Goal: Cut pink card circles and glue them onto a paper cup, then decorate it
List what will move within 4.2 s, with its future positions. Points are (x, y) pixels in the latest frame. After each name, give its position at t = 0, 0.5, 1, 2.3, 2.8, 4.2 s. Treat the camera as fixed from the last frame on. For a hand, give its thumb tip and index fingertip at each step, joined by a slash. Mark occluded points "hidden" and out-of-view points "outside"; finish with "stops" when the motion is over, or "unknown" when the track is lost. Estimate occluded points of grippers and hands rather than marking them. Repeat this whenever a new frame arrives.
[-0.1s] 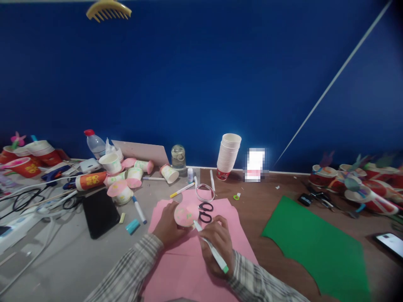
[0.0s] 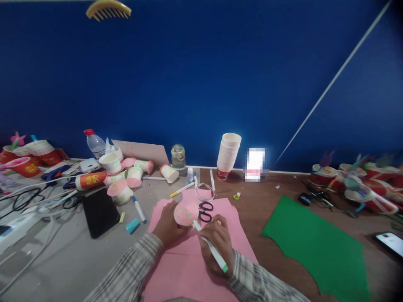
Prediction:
white marker with green end: (212, 247) (209, 248) (209, 247) (205, 253) (205, 251) (213, 242)
right hand: (201, 240)/(198, 237) (199, 241)/(196, 239) (198, 240)/(196, 238) (194, 245)/(192, 242) (195, 244)/(192, 241) (203, 235)/(199, 231)

